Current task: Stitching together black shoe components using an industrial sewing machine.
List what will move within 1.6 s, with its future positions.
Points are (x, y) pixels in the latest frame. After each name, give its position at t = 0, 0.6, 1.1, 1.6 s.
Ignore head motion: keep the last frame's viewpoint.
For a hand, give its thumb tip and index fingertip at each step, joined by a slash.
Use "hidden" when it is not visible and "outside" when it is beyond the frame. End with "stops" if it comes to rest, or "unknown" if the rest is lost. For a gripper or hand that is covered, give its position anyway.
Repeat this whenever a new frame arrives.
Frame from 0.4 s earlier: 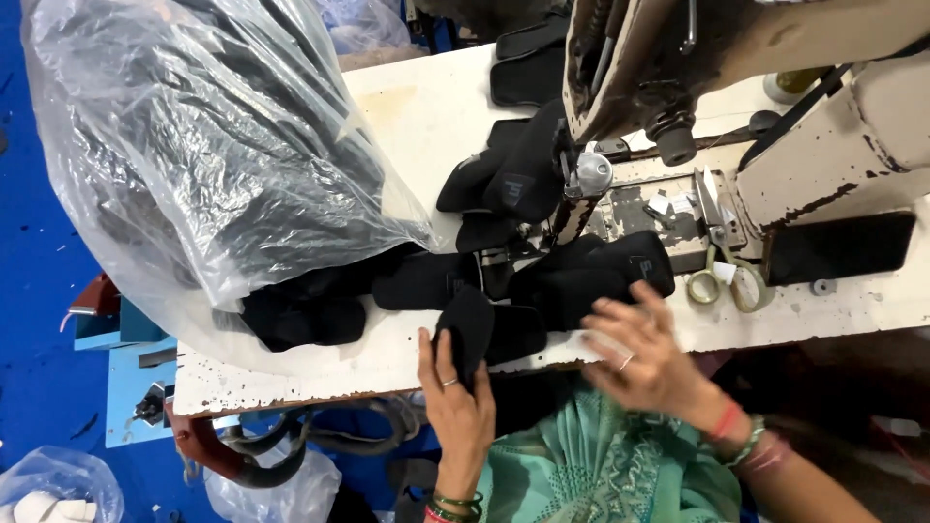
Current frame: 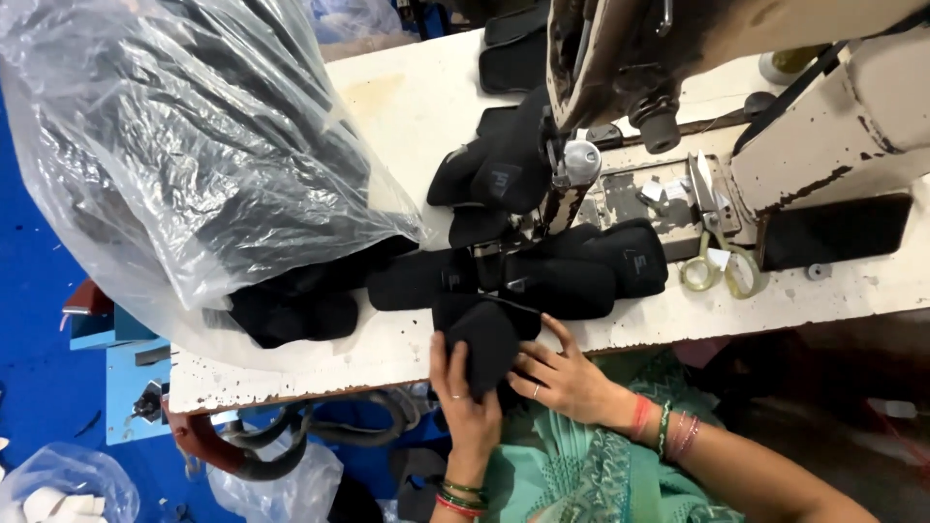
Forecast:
black fabric shoe tongue piece: (474, 343) (514, 313) (527, 326) (563, 336)
black oblong padded shoe piece: (496, 349) (662, 244) (693, 218) (693, 218)
left hand: (484, 378)/(457, 345) (519, 344)/(495, 315) (481, 341)/(470, 310) (532, 312)/(520, 299)
right hand: (533, 392)/(517, 382) (683, 264)/(697, 246) (621, 317)/(634, 274) (637, 358)/(638, 340)

